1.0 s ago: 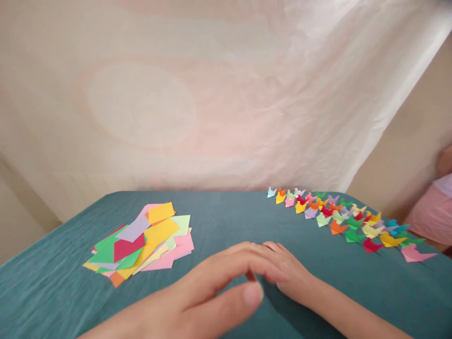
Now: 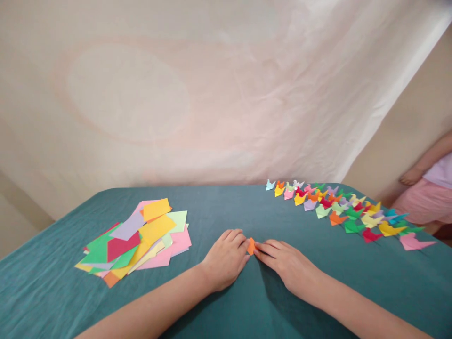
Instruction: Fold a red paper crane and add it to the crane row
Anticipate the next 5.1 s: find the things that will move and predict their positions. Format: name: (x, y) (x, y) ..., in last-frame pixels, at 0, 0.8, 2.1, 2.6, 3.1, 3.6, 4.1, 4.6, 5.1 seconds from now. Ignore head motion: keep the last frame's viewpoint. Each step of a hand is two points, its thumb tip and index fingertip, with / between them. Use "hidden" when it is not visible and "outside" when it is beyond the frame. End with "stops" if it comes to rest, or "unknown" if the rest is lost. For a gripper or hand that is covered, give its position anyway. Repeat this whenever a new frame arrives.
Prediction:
left hand: (251, 257)/(254, 243) (248, 253)/(255, 239) (249, 263)/(255, 255) (250, 263)/(254, 255) (247, 264)/(256, 256) (254, 259)/(256, 251) (251, 253)/(254, 251) (245, 250)/(252, 250) (243, 259)/(248, 255)
right hand: (269, 260)/(252, 255) (267, 262)/(256, 256) (266, 259)/(254, 253) (265, 244)/(250, 240) (265, 245)/(254, 238) (262, 249)/(252, 244) (261, 251)/(254, 248) (259, 250)/(251, 247) (256, 248)/(252, 250)

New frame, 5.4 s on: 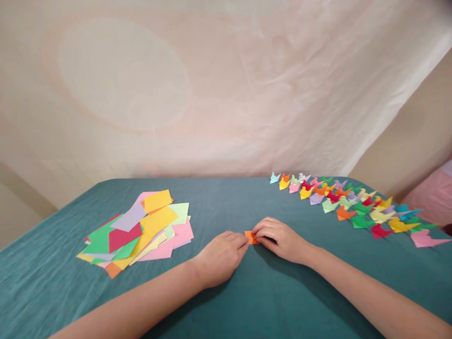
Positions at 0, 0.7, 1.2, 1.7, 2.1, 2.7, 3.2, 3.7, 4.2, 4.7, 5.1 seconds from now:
left hand: (245, 255)/(252, 248) (241, 258)/(252, 251) (242, 256)/(255, 247) (239, 256)/(254, 244) (239, 256)/(253, 244) (238, 256)/(253, 243) (239, 256)/(253, 243) (241, 256)/(252, 245) (241, 256)/(252, 244) (250, 260)/(253, 245) (253, 261)/(254, 244)
right hand: (259, 239)/(256, 244) (256, 234)/(255, 239) (257, 233)/(256, 238) (258, 233)/(256, 236) (257, 233)/(256, 236) (256, 233)/(256, 236) (255, 234)/(256, 236) (257, 230)/(256, 233) (266, 243)/(251, 241) stops

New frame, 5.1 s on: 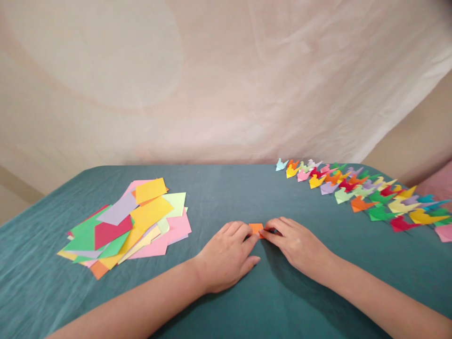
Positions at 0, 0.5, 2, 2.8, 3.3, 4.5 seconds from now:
left hand: (260, 261)/(261, 241) (258, 257)/(258, 242) (255, 252)/(261, 237) (253, 255)/(257, 245) (251, 256)/(260, 245) (249, 248)/(262, 237)
right hand: (270, 240)/(260, 236) (271, 240)/(262, 235) (277, 240)/(262, 235) (276, 238)/(266, 234) (278, 235)/(260, 229) (262, 248)/(260, 242)

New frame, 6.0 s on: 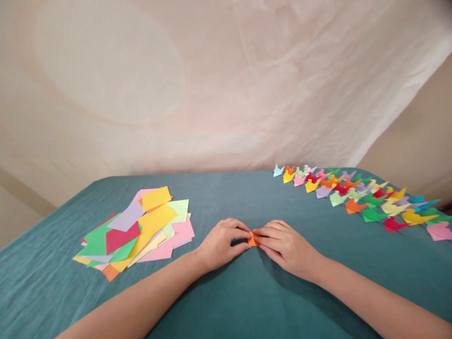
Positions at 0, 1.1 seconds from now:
left hand: (251, 246)/(256, 240) (254, 235)/(255, 239)
right hand: (262, 246)/(252, 243) (273, 250)/(258, 248)

